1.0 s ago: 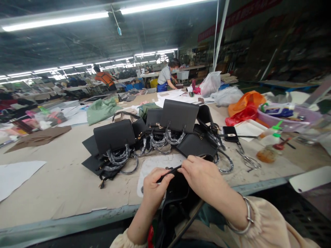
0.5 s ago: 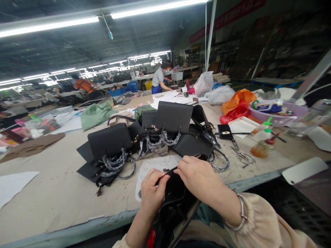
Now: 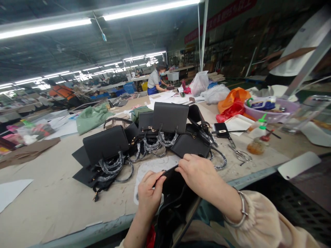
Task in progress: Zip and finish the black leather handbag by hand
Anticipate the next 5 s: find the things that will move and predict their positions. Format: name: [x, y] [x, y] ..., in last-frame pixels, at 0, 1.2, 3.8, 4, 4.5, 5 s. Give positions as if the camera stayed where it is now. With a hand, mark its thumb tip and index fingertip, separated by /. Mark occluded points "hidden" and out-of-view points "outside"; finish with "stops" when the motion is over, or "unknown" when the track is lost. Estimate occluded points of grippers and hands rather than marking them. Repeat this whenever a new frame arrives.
black leather handbag: [174, 203] [175, 204] [180, 200] [178, 201] [179, 193] [178, 191]
left hand: [163, 178]/[166, 174] [165, 177]/[166, 175] [173, 181]/[169, 175] [172, 172]/[170, 164] [171, 164]/[173, 165] [172, 163]/[173, 164]

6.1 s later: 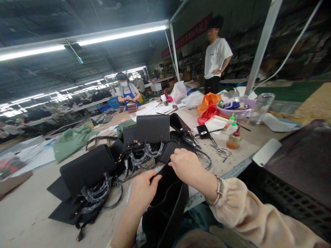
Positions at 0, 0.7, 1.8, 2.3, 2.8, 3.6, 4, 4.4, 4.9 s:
black leather handbag: [165, 205] [168, 203] [169, 201] [169, 201] [171, 201] [175, 195] [175, 197] [174, 197] [169, 200]
left hand: [158, 176]/[159, 180] [164, 166]/[165, 169] [166, 168]/[165, 173] [166, 168]/[165, 173] [168, 168]/[168, 165] [172, 160]/[170, 163] [174, 157]/[174, 155] [174, 155]/[174, 155] [160, 150]/[158, 154]
right hand: [170, 163]/[174, 165] [174, 164]/[178, 165] [176, 159]/[179, 161] [176, 161]/[175, 156] [175, 160]/[178, 160] [187, 158]/[184, 148] [196, 186]/[189, 179] [198, 200]/[189, 195] [192, 231]/[178, 210]

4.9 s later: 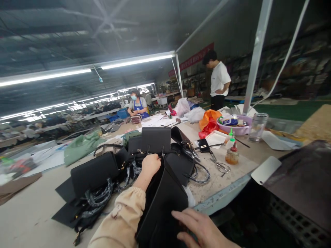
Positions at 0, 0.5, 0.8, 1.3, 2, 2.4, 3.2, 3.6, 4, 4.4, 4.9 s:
black leather handbag: [164, 205] [151, 206] [155, 202] [153, 207] [151, 191] [155, 193] [158, 202] [158, 202] [156, 207] [155, 212] [156, 211]
left hand: [160, 159]/[158, 162] [138, 164]/[138, 166] [135, 169]/[134, 174] [121, 203]/[116, 213] [125, 189]/[121, 203] [133, 195]/[126, 199] [156, 182]/[155, 188] [157, 182]/[155, 188] [166, 189]/[159, 184] [168, 196]/[165, 187] [163, 183]/[163, 185]
right hand: [182, 234]/[171, 214] outside/[153, 209] [183, 221]/[172, 187] [190, 181]/[179, 172] [173, 167]/[172, 163] [172, 173]/[171, 171] [175, 179]/[170, 175] [173, 175]/[171, 174] [174, 176]/[173, 178] [175, 177]/[176, 181] [175, 182]/[171, 172]

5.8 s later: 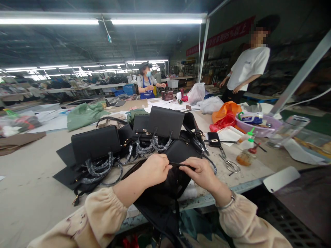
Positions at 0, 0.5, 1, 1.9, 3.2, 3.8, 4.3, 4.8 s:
black leather handbag: [161, 194] [160, 195] [160, 193] [159, 194] [161, 190] [162, 192] [157, 189] [158, 185]
left hand: [171, 166]/[166, 170] [171, 166]/[166, 170] [171, 164]/[166, 167] [163, 178]/[155, 174] [164, 160]/[158, 164] [164, 159]/[158, 164] [157, 165]/[150, 170] [156, 159]/[150, 164]
right hand: [181, 167]/[179, 166] [181, 166]/[181, 170] [180, 169]/[178, 166] [177, 161]/[180, 166] [176, 161]/[180, 166] [171, 160]/[174, 163] stops

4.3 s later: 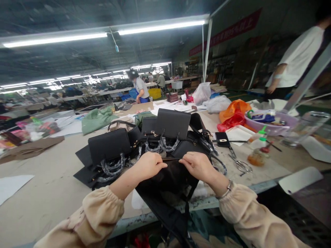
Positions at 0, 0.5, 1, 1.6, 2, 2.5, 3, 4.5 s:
black leather handbag: [168, 187] [169, 184] [169, 184] [167, 185] [171, 177] [171, 176] [171, 179] [167, 175]
left hand: [167, 164]/[160, 169] [166, 159]/[160, 164] [166, 158]/[160, 162] [164, 156]/[159, 161] [164, 155]/[159, 161] [165, 154]/[160, 159] [165, 156]/[161, 159] [158, 154]/[152, 160]
right hand: [181, 160]/[187, 166] [181, 160]/[187, 166] [180, 159]/[187, 166] [167, 156]/[172, 160] [183, 155]/[185, 159] [185, 155]/[188, 158] [185, 156]/[188, 160] [172, 152]/[172, 154]

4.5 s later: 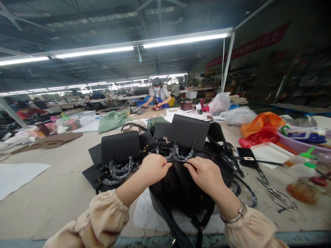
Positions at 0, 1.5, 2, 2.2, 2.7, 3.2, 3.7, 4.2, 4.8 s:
black leather handbag: [180, 192] [175, 197] [191, 212] [190, 209] [190, 208] [189, 208] [186, 209] [184, 209] [182, 211]
left hand: [171, 163]/[163, 170] [170, 177]/[164, 175] [183, 174]/[176, 176] [181, 171]/[175, 175] [182, 168]/[175, 172] [180, 169]/[175, 173] [177, 176]/[174, 169] [173, 177]/[173, 167] [172, 181]/[174, 175]
right hand: [187, 164]/[187, 165] [179, 167]/[182, 172] [196, 176]/[200, 183] [196, 175]/[199, 181] [196, 175]/[199, 182] [190, 174]/[191, 176] [190, 171]/[192, 177] [189, 170]/[191, 176] [185, 172]/[187, 177]

